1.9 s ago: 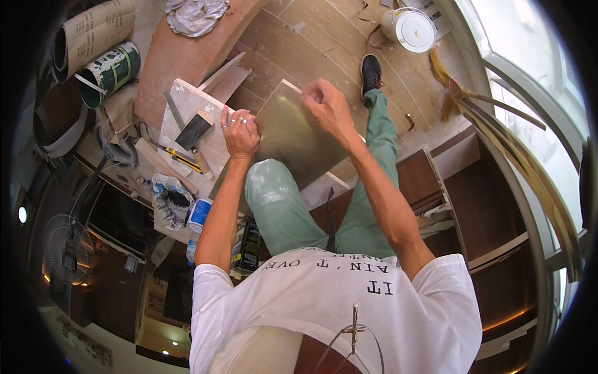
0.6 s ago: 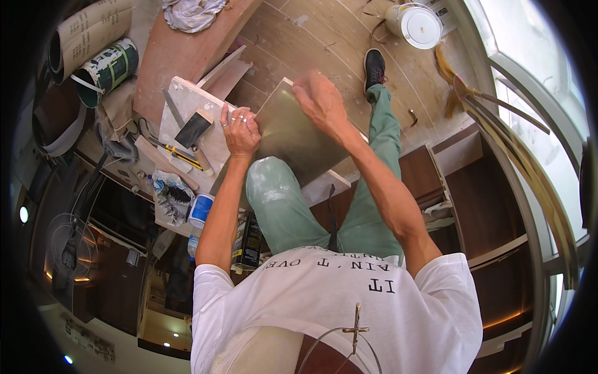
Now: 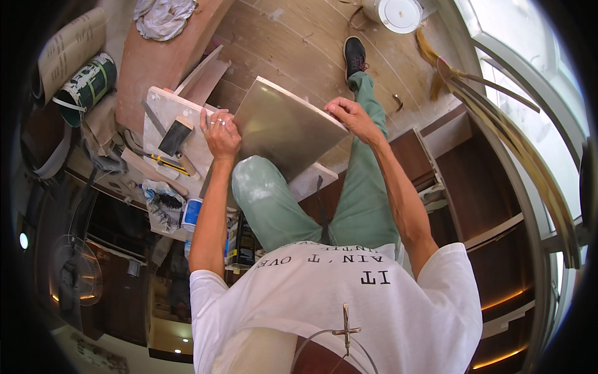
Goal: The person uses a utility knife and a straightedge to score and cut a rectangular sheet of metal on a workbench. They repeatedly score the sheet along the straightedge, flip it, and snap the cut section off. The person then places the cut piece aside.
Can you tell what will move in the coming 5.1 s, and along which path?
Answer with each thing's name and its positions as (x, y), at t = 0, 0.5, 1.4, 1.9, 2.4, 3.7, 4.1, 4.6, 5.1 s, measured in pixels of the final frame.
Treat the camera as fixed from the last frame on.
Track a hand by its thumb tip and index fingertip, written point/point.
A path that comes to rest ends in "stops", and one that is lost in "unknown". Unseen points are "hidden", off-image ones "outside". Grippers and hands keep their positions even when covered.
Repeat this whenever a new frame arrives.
gold metal-faced rectangular panel: (286, 125) (281, 127) (284, 126) (282, 126) (284, 128) (264, 163) (275, 189) (367, 241) (371, 239)
left hand: (228, 117)/(231, 117) (226, 119)/(229, 120) (227, 119)/(230, 120) (227, 119)/(229, 119) (226, 118)/(230, 119) (282, 177)/(273, 179) (295, 187)/(297, 179) (371, 224)/(378, 218) (378, 218)/(382, 211)
right hand: (329, 109)/(325, 112) (319, 119)/(322, 114) (336, 124)/(338, 118) (329, 127)/(334, 122) (338, 123)/(338, 118) (303, 110)/(316, 105) (328, 186)/(318, 160) (432, 262)/(419, 238) (421, 262)/(410, 246)

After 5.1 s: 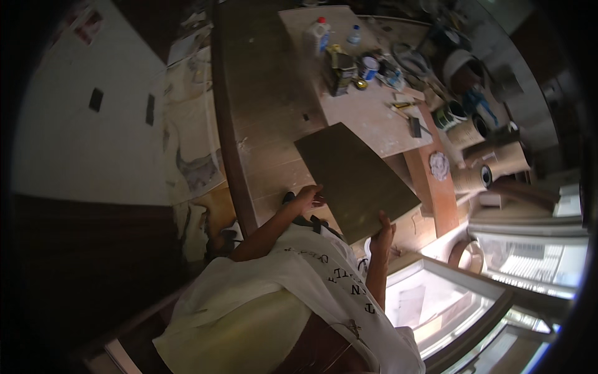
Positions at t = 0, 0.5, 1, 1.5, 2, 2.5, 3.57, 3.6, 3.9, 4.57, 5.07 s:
gold metal-faced rectangular panel: (355, 180) (346, 160) (345, 148) (323, 117) (278, 76) (267, 37) (311, 3) (312, 4) (319, 20) stops
left hand: (321, 185)/(324, 191) (316, 166)/(322, 173) (315, 160)/(318, 170) (295, 134)/(299, 141) (255, 86)/(263, 88) (247, 45)/(253, 47) (254, 11)/(255, 18) (250, 12)/(251, 19) (238, 22)/(238, 29) (261, 20)/(265, 23) (284, 30)/(293, 38)
right hand: (382, 213)/(381, 208) (372, 189)/(371, 182) (366, 161)/(372, 159) (343, 123)/(348, 117) (295, 78)/(299, 76) (277, 39)/(282, 38) (294, 10)/(295, 12) (294, 11)/(296, 13) (290, 28)/(292, 32) (272, 36)/(271, 38) (298, 23)/(303, 26)

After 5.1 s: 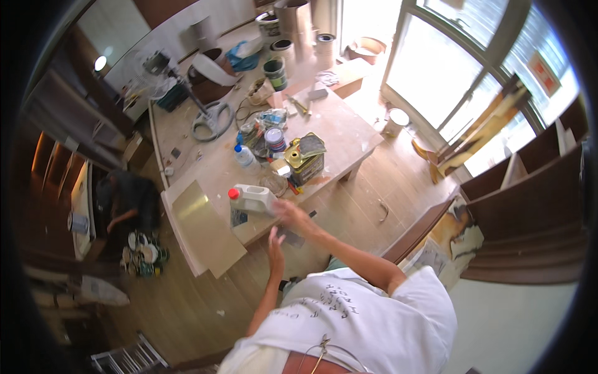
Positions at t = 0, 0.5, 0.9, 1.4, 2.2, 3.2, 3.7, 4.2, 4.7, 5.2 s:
left hand: (277, 237)/(277, 226) (410, 170)/(412, 154) (397, 157)/(393, 146) (402, 148)/(394, 143) (389, 175)/(382, 173) (380, 107)/(374, 109) (354, 80)/(353, 84) (348, 67)/(346, 71) (352, 64)/(350, 69) (339, 40)/(336, 44)
right hand: (286, 206)/(273, 208) (399, 169)/(386, 166) (455, 141)/(443, 134) (413, 129)/(408, 131) (396, 161)/(389, 154) (411, 95)/(407, 91) (394, 63)/(392, 62) (368, 42)/(365, 42) (368, 54)/(368, 58) (370, 42)/(370, 46)

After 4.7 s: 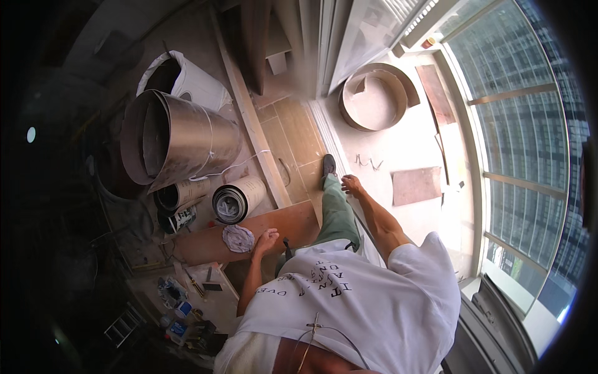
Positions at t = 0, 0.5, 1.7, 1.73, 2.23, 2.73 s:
left hand: (275, 233)/(273, 229) (271, 170)/(267, 167) (231, 70)/(231, 69) (226, 66)/(227, 65) (191, 46)/(193, 47) (153, 26)/(155, 26)
right hand: (337, 178)/(337, 176) (358, 150)/(357, 151) (233, 53)/(232, 54) (234, 51)/(232, 53) (187, 5)/(191, 5) outside

